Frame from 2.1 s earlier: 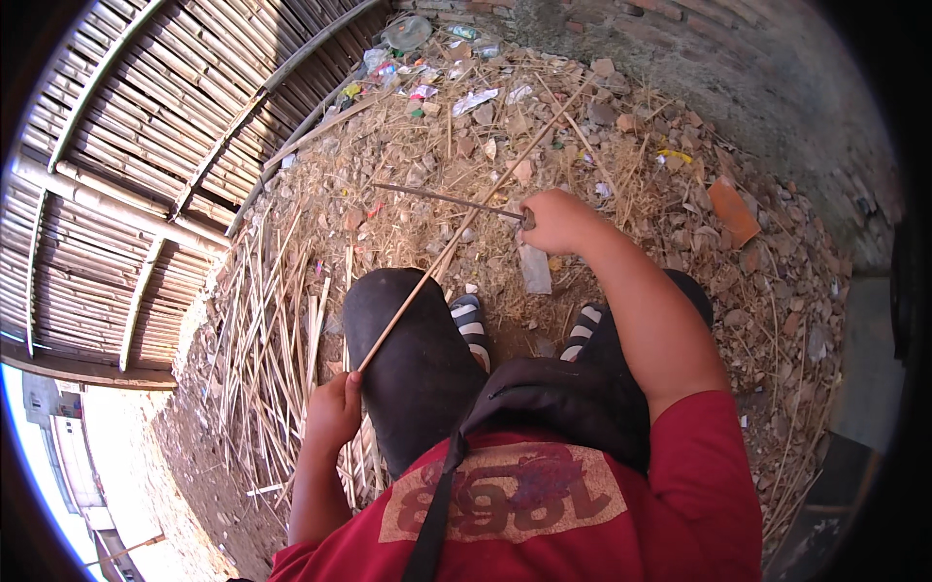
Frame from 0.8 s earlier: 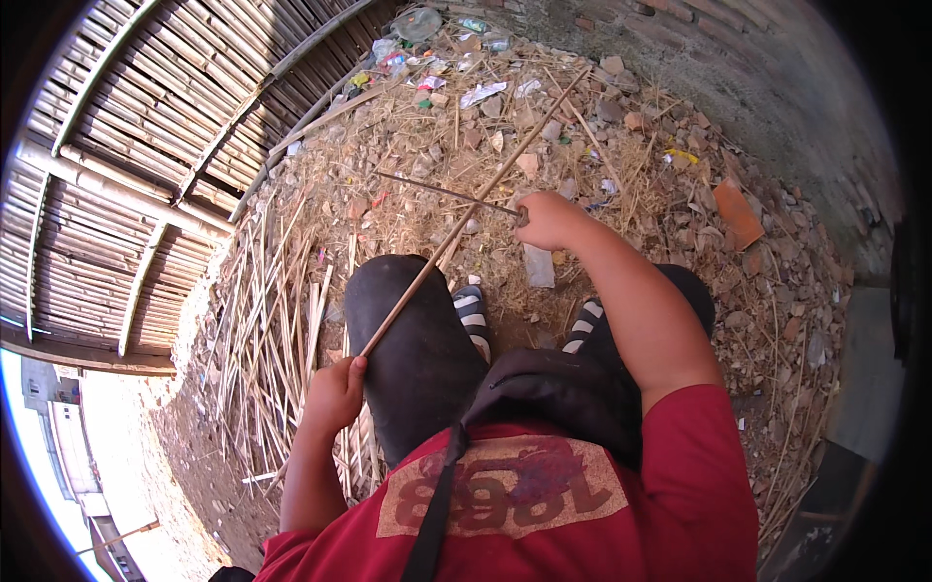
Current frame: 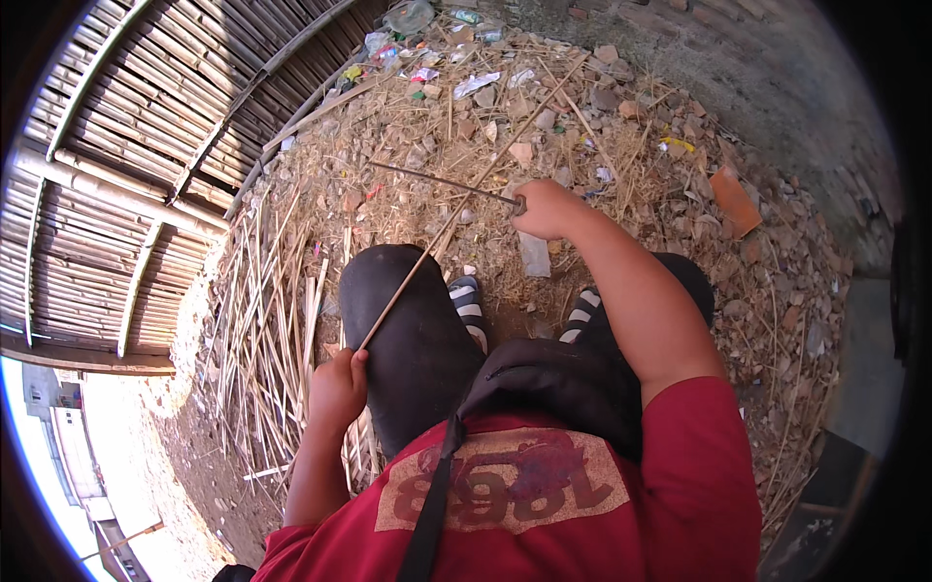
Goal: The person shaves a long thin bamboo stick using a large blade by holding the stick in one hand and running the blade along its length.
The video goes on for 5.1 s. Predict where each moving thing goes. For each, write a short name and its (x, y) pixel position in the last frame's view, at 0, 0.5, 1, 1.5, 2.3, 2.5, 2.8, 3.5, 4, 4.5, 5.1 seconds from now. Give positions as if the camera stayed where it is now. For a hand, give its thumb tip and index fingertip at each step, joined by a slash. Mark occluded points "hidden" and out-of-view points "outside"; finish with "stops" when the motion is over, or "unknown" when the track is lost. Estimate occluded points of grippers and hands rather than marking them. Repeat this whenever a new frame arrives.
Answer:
long thin bamboo stick: (466, 202) (464, 189) (475, 195) (483, 213) (485, 210) (486, 208) (496, 202) (477, 188) (485, 201) (478, 211) (461, 206)
large machete blade: (454, 183) (436, 226) (486, 115) (478, 127) (529, 85) (554, 77) (549, 71) (496, 96) (450, 188) (429, 232) (424, 239)
left hand: (361, 352)/(352, 372) (358, 350)/(356, 367) (361, 356)/(359, 377) (378, 383)/(370, 400) (368, 396)/(355, 397) (361, 400)/(348, 405) (361, 395)/(349, 399) (361, 390)/(349, 403) (373, 377)/(359, 393) stops
right hand: (521, 226)/(522, 214) (515, 239)/(512, 221) (503, 192)/(517, 196) (495, 200)/(506, 202) (518, 159)/(524, 165) (532, 142)/(538, 151) (540, 142)/(545, 149) (529, 168)/(546, 151) (508, 226)/(516, 209) (505, 246)/(501, 231) (506, 249)/(506, 230)

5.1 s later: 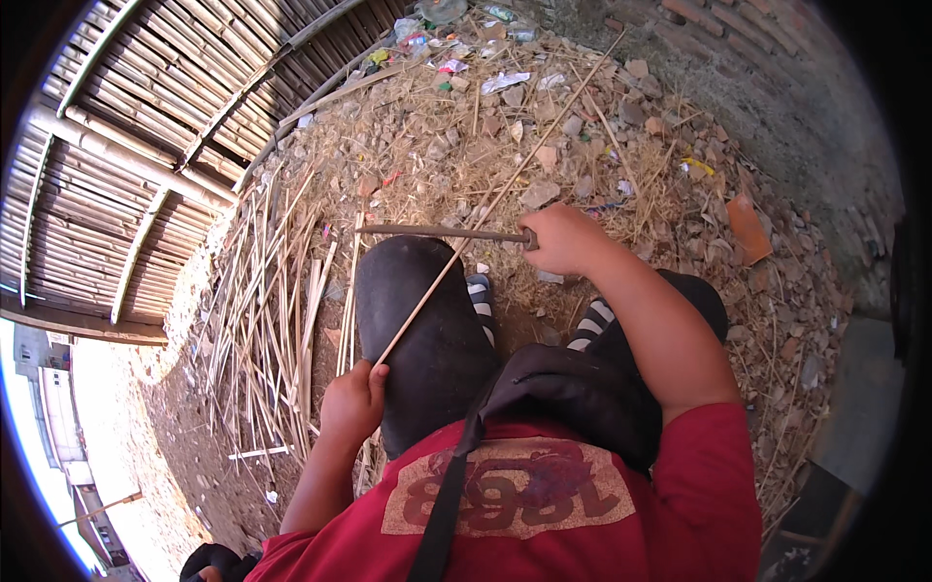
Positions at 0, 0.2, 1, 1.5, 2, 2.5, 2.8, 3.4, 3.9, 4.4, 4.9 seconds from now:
long thin bamboo stick: (494, 202) (494, 202) (510, 213) (503, 208) (505, 202) (500, 210) (512, 198) (500, 197) (508, 207) (513, 194) (524, 195)
large machete blade: (451, 231) (495, 172) (453, 256) (465, 217) (459, 231) (481, 204) (451, 245) (491, 187) (551, 139) (520, 157) (470, 234)
left hand: (383, 366)/(369, 381) (384, 365)/(369, 380) (388, 366)/(369, 380) (388, 364)/(370, 377) (388, 359)/(371, 375) (384, 356)/(365, 372) (385, 360)/(366, 375) (384, 353)/(368, 369) (381, 353)/(363, 366) stops
right hand: (535, 252)/(536, 233) (554, 230)/(557, 215) (537, 262)/(535, 243) (537, 247)/(539, 232) (533, 254)/(534, 240) (546, 238)/(548, 224) (532, 254)/(532, 237) (554, 229)/(552, 210) (581, 207)/(585, 197) (568, 221)/(569, 199) (542, 253)/(552, 234)

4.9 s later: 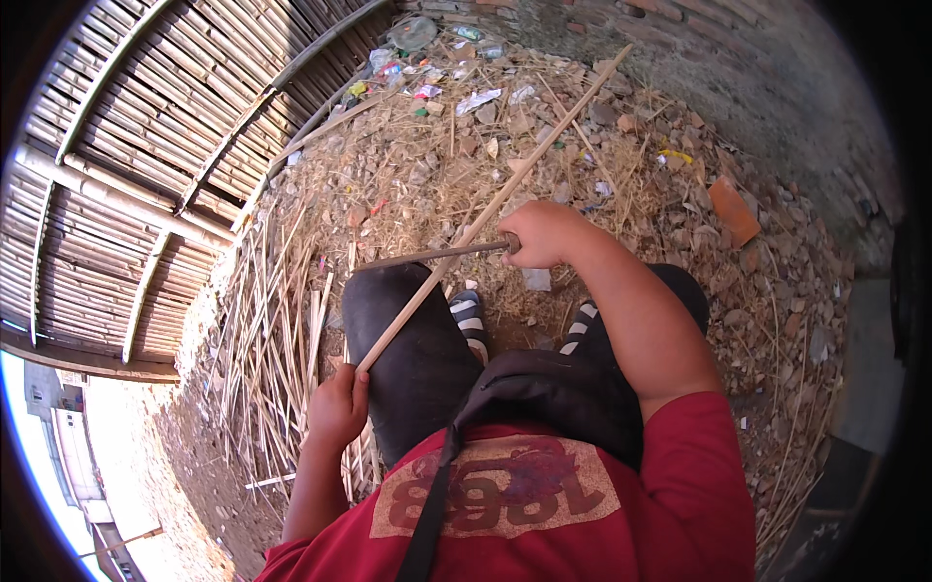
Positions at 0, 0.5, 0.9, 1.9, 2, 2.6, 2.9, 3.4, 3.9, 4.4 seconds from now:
long thin bamboo stick: (489, 210) (498, 222) (488, 220) (464, 211) (467, 210) (477, 225) (471, 232) (468, 212) (475, 224) (467, 216)
large machete blade: (441, 253) (454, 218) (443, 211) (481, 178) (458, 194) (438, 241) (422, 265) (417, 276) (423, 253) (432, 232)
right hand: (510, 263)/(520, 243) (521, 246)/(530, 229) (504, 247)/(518, 233) (529, 229)/(530, 211) (523, 239)/(523, 219) (511, 262)/(512, 241) (496, 275)/(501, 258) (499, 270)/(497, 253) (499, 265)/(502, 246) (509, 249)/(514, 232)

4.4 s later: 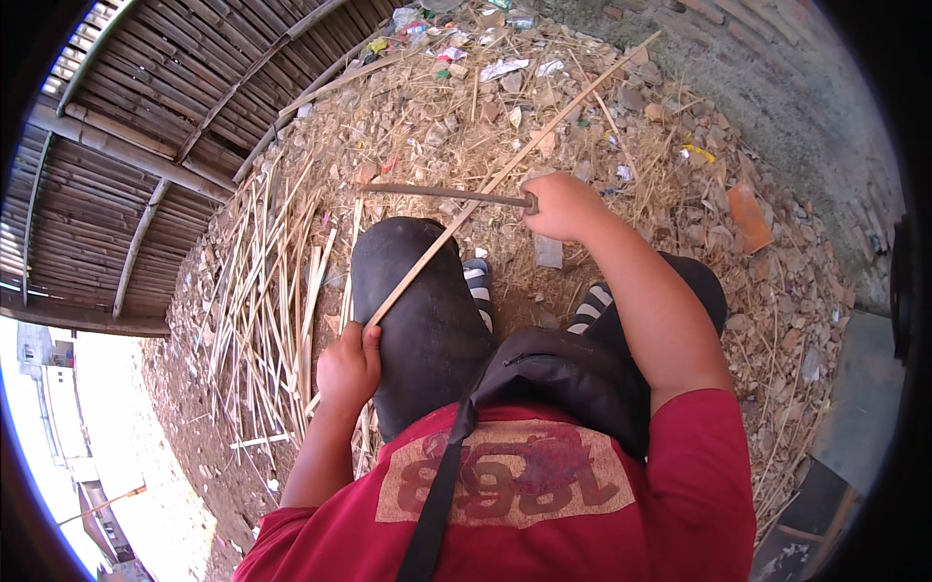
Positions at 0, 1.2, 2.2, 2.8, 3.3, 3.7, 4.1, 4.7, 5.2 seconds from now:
large machete blade: (456, 194) (469, 179) (471, 179) (439, 222) (460, 192) (434, 239) (464, 177) (447, 216) (464, 193)
right hand: (535, 222)/(541, 204) (531, 227)/(535, 208) (534, 227)/(541, 206) (520, 240)/(526, 223) (526, 231)/(533, 210) (514, 241)/(518, 221) (533, 221)/(541, 205) (526, 242)/(529, 221) (529, 235)/(535, 207)

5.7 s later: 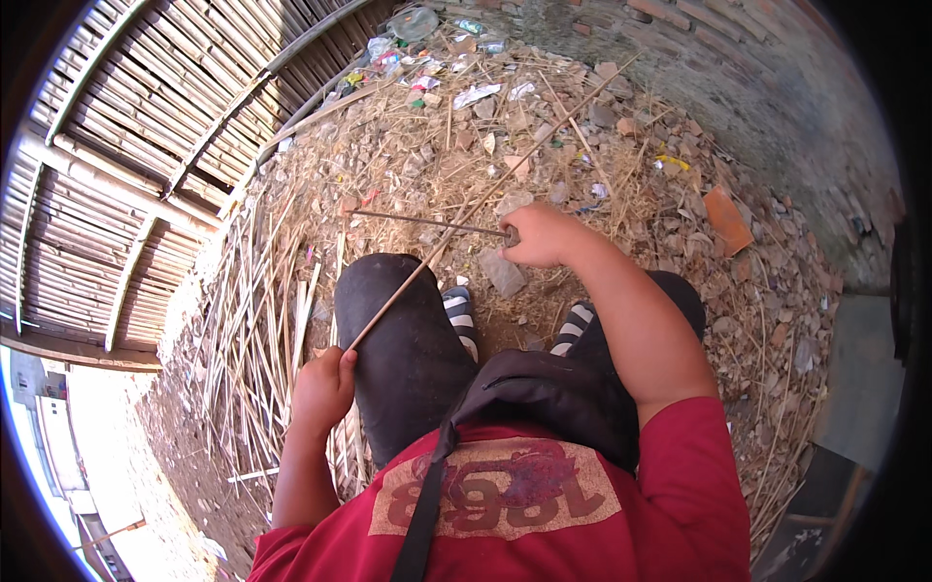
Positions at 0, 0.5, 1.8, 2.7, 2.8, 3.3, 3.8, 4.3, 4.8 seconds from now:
large machete blade: (437, 223) (438, 225) (418, 258) (456, 207) (448, 208) (486, 159) (456, 202) (415, 268) (441, 218)
right hand: (505, 259)/(508, 234) (509, 259)/(512, 239) (502, 262)/(501, 246) (523, 243)/(524, 228) (515, 247)/(515, 231) (531, 215)/(535, 200) (518, 239)/(522, 221) (493, 268)/(497, 248) (510, 249)/(515, 230)

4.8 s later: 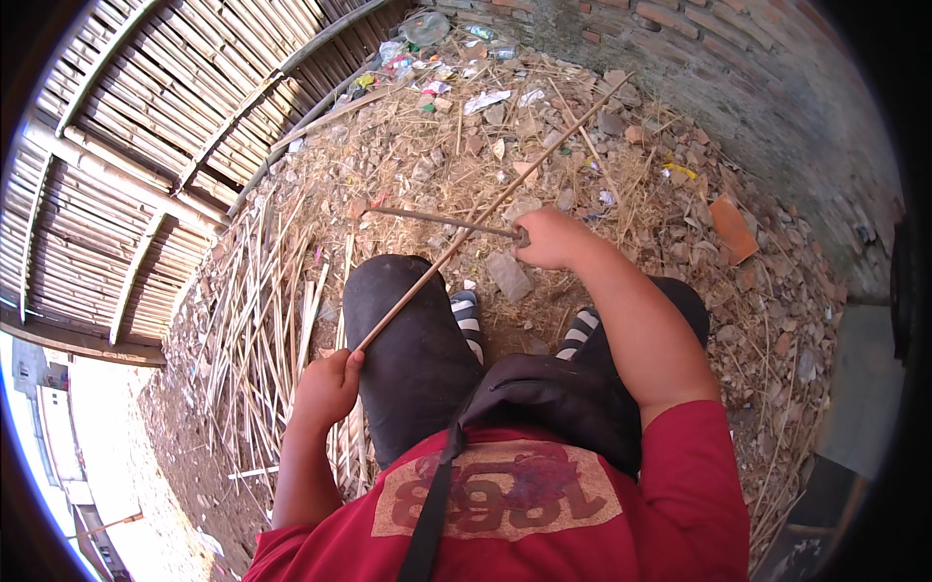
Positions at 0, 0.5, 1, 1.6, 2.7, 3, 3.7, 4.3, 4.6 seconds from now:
long thin bamboo stick: (486, 212) (489, 211) (486, 202) (485, 200) (483, 203) (481, 198) (477, 182) (486, 200) (482, 197)
large machete blade: (451, 221) (504, 175) (480, 185) (473, 196) (481, 183) (448, 219) (475, 168) (453, 212) (417, 256)
right hand: (518, 253)/(524, 234) (539, 230)/(550, 212) (528, 238)/(536, 222) (521, 246)/(530, 223) (522, 233)/(532, 219) (513, 252)/(522, 237) (526, 227)/(535, 203) (514, 250)/(515, 236) (495, 265)/(501, 246)

